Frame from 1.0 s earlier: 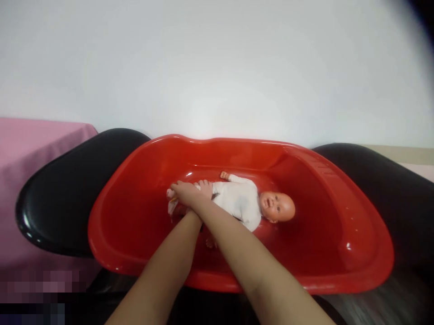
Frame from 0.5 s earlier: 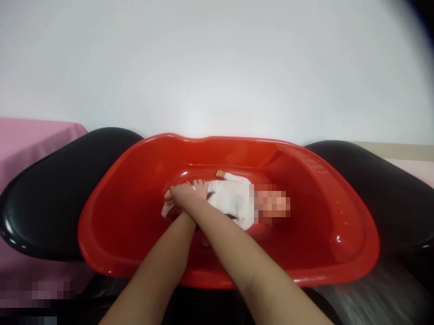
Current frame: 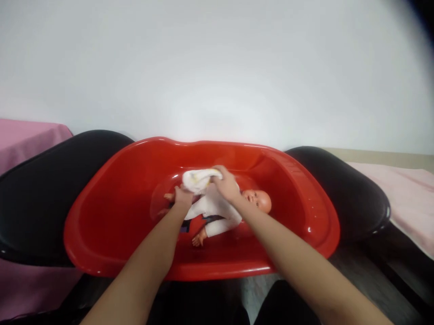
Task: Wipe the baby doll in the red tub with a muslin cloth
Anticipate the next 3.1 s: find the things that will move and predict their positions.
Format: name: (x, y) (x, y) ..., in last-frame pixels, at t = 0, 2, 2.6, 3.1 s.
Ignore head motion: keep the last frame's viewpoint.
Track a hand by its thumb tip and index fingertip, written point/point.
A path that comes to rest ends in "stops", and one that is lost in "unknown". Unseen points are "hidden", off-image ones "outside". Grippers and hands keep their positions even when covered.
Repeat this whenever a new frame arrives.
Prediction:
white patterned muslin cloth: (199, 180) (238, 177) (244, 177) (240, 180)
left hand: (195, 192)/(193, 189) (221, 182)/(217, 175) (216, 181)/(217, 177) (216, 185)/(217, 176)
right hand: (215, 177)/(211, 169) (241, 163)/(238, 167) (247, 167)/(246, 171) (240, 166)/(242, 165)

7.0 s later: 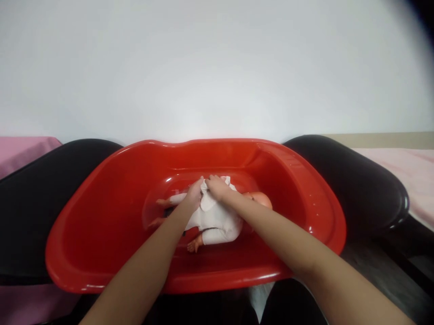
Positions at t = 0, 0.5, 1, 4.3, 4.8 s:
white patterned muslin cloth: (210, 193) (214, 192) (213, 194) outside outside
right hand: (209, 187)/(207, 187) (211, 191)/(205, 196) (209, 190)/(206, 189) unknown

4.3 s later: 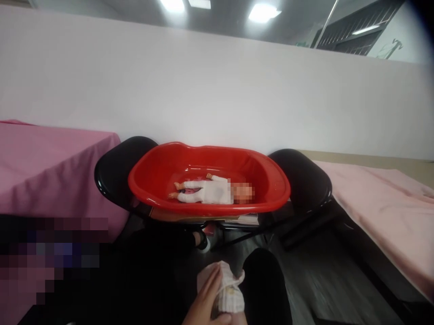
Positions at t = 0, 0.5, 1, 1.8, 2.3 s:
white patterned muslin cloth: (222, 285) (222, 291) (222, 288) (212, 275) (219, 229)
left hand: (222, 320)/(224, 271) (216, 287)/(221, 276) (211, 279)/(217, 276) (192, 257)/(196, 257) (184, 226)/(187, 223)

